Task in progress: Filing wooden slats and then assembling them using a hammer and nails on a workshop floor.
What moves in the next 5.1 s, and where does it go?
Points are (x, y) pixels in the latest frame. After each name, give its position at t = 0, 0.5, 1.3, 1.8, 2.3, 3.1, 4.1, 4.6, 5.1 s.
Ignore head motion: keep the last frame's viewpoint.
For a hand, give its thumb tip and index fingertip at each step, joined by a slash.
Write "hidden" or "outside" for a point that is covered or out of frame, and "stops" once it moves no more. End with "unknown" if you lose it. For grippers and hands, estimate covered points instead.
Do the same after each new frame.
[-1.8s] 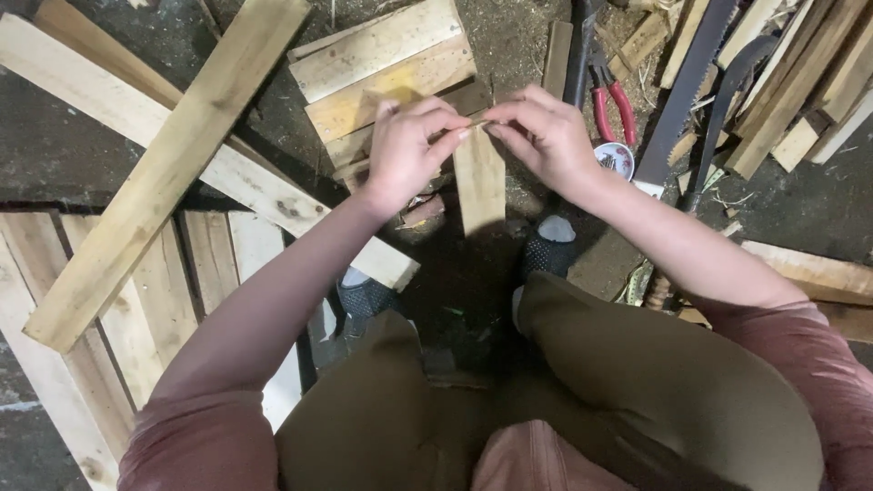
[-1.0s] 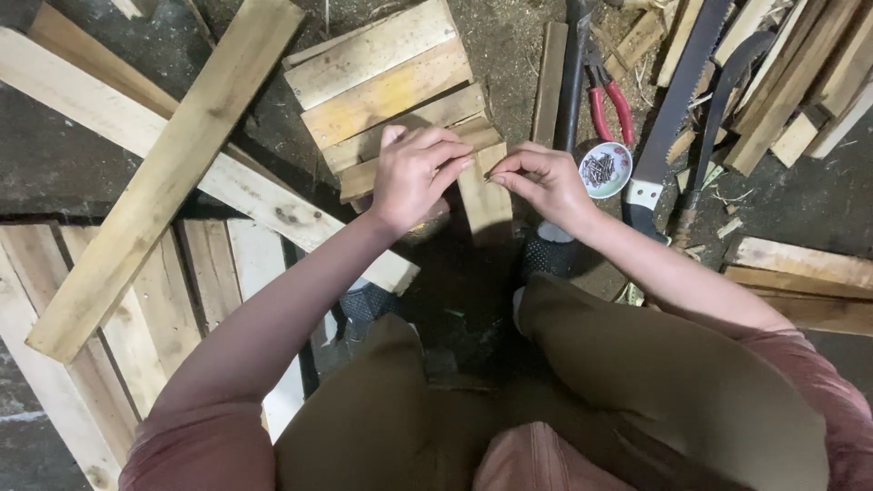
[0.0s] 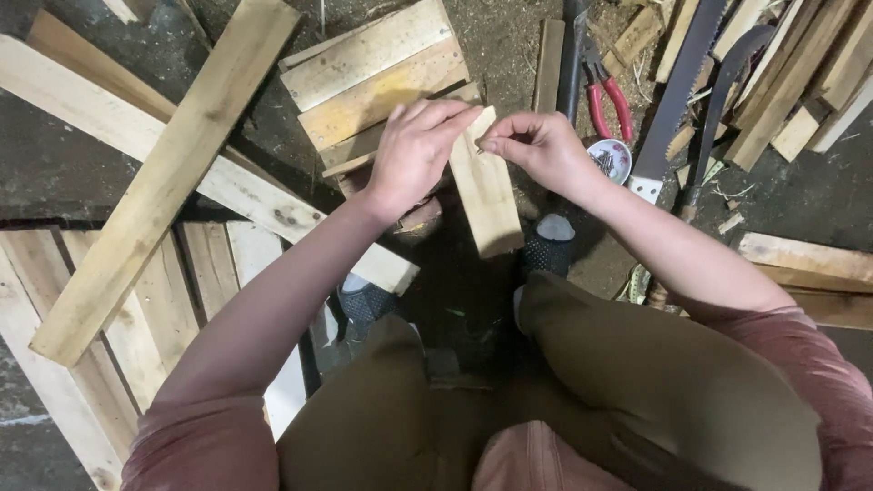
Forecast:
short pale wooden slat: (486, 184) (490, 188) (496, 185) (493, 183) (496, 186) (513, 154) (494, 164) (501, 167) (503, 173)
short tan wooden slat: (401, 134) (399, 131) (399, 131) (397, 132) (397, 127) (405, 128) (421, 124) (421, 138) (422, 162)
small metal nail: (480, 147) (476, 139) (492, 105) (467, 110) (487, 140) (503, 145) (480, 158) (496, 178) (493, 185)
left hand: (455, 129)/(477, 115) (437, 157)/(474, 103) (450, 135)/(470, 111) (453, 135)/(471, 110) (445, 128)/(466, 117) (452, 112)/(438, 73) (472, 101)/(454, 59) (436, 119)/(434, 55) (453, 146)/(450, 107)
right hand: (483, 150)/(486, 146) (483, 140)/(485, 139) (494, 106)/(496, 104) (471, 103)/(482, 99) (497, 143)/(495, 147) (512, 147)/(511, 151) (487, 162)/(485, 163) (504, 181)/(499, 181) (497, 191)/(498, 189)

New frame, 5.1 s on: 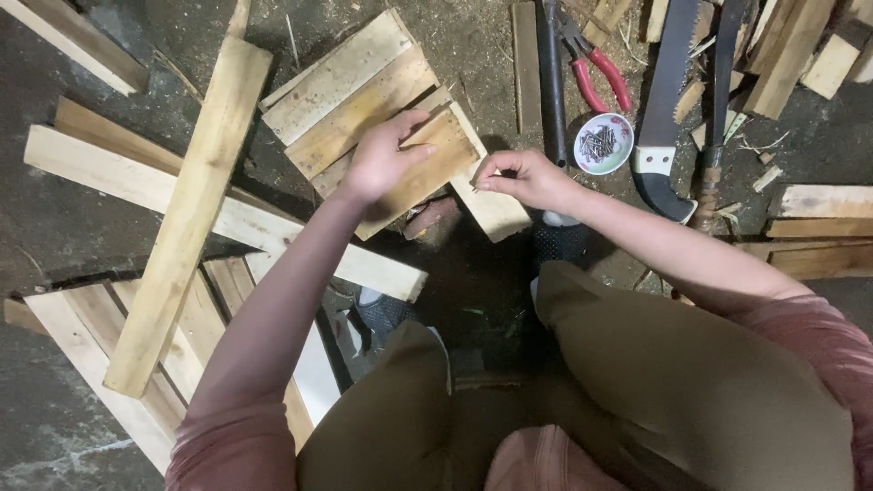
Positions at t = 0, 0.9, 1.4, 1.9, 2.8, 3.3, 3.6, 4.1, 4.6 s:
short pale wooden slat: (483, 172) (485, 142) (480, 80) (431, 77) (455, 168) (458, 170) stops
short tan wooden slat: (406, 173) (408, 158) (413, 119) (396, 116) (397, 179) (399, 172) stops
small metal nail: (475, 185) (482, 159) (575, 65) (548, 46) (496, 176) (498, 177) (497, 179) stops
left hand: (433, 153)/(425, 115) (427, 138)/(421, 121) (418, 119)/(399, 113) (390, 116)/(373, 97) (416, 152)/(405, 128) (411, 148)/(410, 106) (413, 145)/(415, 113) (414, 145)/(409, 117) (415, 145)/(415, 111)
right hand: (479, 191)/(481, 189) (494, 161)/(492, 160) (584, 61)/(584, 63) (554, 44)/(556, 37) (504, 177)/(504, 177) (505, 179)/(503, 179) (505, 182)/(501, 182) stops

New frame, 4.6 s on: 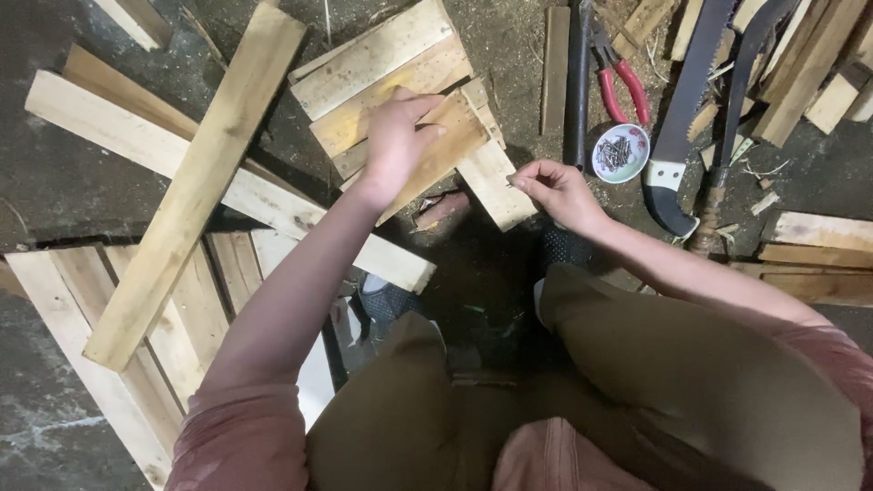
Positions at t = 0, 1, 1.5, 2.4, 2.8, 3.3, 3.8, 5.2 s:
short tan wooden slat: (419, 158) (422, 158) (400, 161) stops
small metal nail: (510, 181) (447, 88) (436, 94) (443, 103) (444, 103) (439, 105) (427, 107) (432, 110)
left hand: (438, 135)/(441, 101) (435, 128)/(438, 80) (451, 109)/(453, 74) (445, 110)/(441, 109) (460, 104)/(445, 107) (441, 112)/(433, 80) (430, 113)/(426, 112) (436, 120)/(432, 114)
right hand: (518, 184)/(515, 185) (458, 93)/(446, 82) (453, 97)/(444, 82) (466, 148)/(465, 111) (465, 156)/(464, 118) (465, 163)/(435, 74) (471, 155)/(431, 100) (438, 106)/(437, 99)

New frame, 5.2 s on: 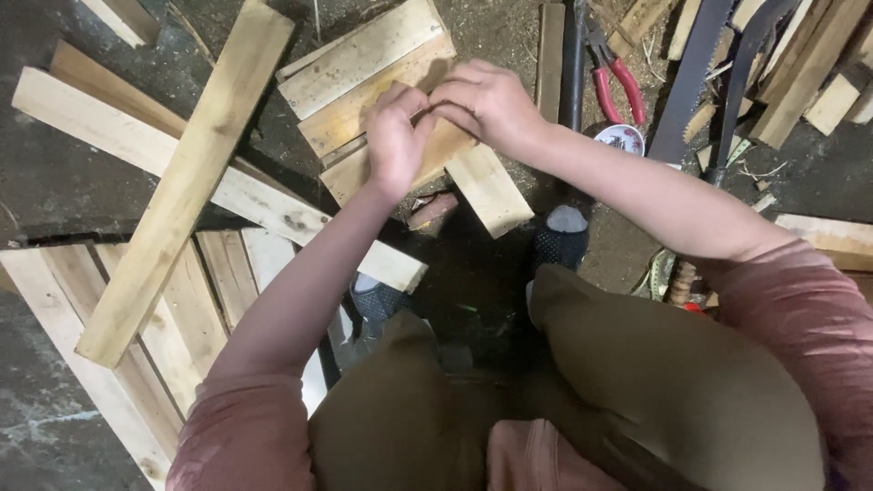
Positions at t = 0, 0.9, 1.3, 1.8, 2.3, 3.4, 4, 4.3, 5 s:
claw hammer with dark handle: (573, 76) (578, 80) (614, 67) (539, 164) (517, 164) (515, 162) (528, 144) (530, 169) (519, 166)
right hand: (435, 109)/(435, 102) (572, 84)/(601, 27) (603, 61)/outside (537, 164)/(516, 148) (509, 170)/(493, 148) (507, 162)/(493, 155) (537, 165)/(518, 142) (519, 185)/(513, 158) (518, 181)/(522, 184)

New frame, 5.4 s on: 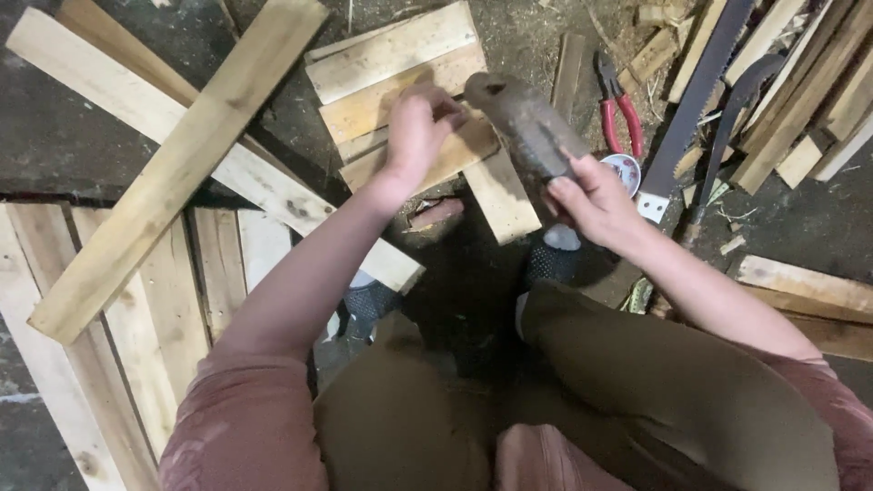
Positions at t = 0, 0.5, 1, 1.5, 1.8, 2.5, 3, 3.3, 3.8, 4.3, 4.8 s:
short pale wooden slat: (494, 179) (489, 176) (486, 175) (475, 121) (476, 117) (462, 125) stops
short tan wooden slat: (419, 157) (422, 149) (417, 149) (394, 93) (395, 96) (396, 100) (390, 97) (388, 99) (391, 102) (383, 98) (381, 99)
small metal nail: (454, 116) (462, 106) (456, 106) (441, 43) (437, 44) (437, 47) (434, 46) (426, 49) (432, 49) (430, 46) (428, 44)
claw hammer with dark handle: (557, 161) (567, 160) (544, 174) (537, 126) (569, 109) (534, 136) (512, 143) (490, 134) (499, 121) (491, 145) (487, 141)
left hand: (466, 118)/(461, 118) (462, 116)/(467, 101) (451, 110)/(459, 93) (437, 48)/(438, 39) (436, 54)/(435, 39) (435, 55)/(434, 41) (435, 56)/(434, 40) (428, 53)/(433, 52) (433, 56)/(434, 52) (434, 47)/(431, 46) (430, 49)/(434, 42)
right hand: (552, 182)/(542, 185) (541, 182)/(554, 150) (521, 198)/(527, 166) (514, 148)/(522, 123) (553, 128)/(548, 94) (516, 149)/(525, 127) (501, 156)/(504, 124) (484, 129)/(477, 119) (492, 116)/(488, 122) (485, 146)/(482, 145) (479, 142)/(479, 142)

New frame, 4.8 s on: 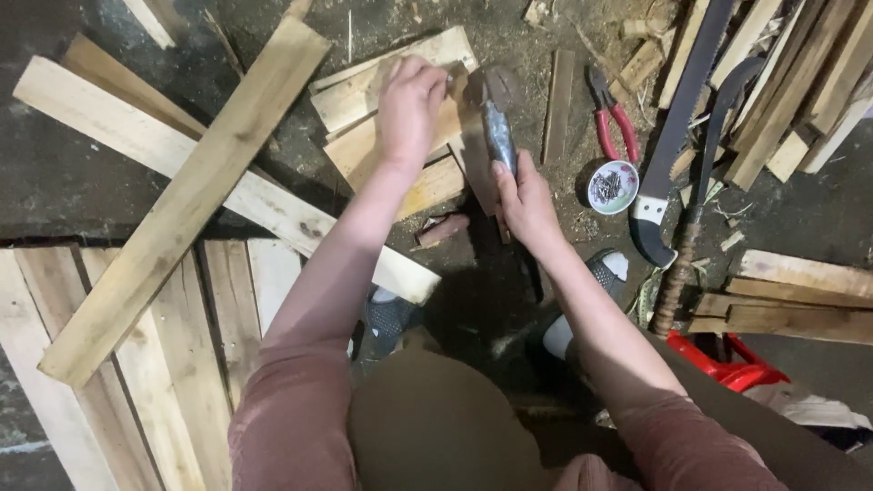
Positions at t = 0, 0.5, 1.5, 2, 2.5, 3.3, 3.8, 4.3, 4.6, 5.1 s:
claw hammer with dark handle: (506, 166) (515, 162) (529, 144) (543, 131) (536, 145) (510, 175) (513, 174) (511, 174) (529, 168) (520, 171)
left hand: (447, 84)/(450, 78) (446, 91)/(450, 82) (435, 96)/(439, 92) (445, 88)/(445, 89) (442, 88)/(440, 81) (468, 160)/(439, 75) (450, 146)/(434, 73) (448, 149)/(435, 74) (456, 155)/(439, 81) (458, 157)/(441, 79)
right hand: (499, 168)/(498, 168) (511, 167)/(504, 163) (522, 149)/(516, 150) (537, 155)/(529, 147) (529, 153)/(525, 154) (505, 173)/(499, 180) (506, 173)/(502, 180) (505, 173)/(501, 180) (521, 169)/(517, 177) (514, 174)/(510, 181)

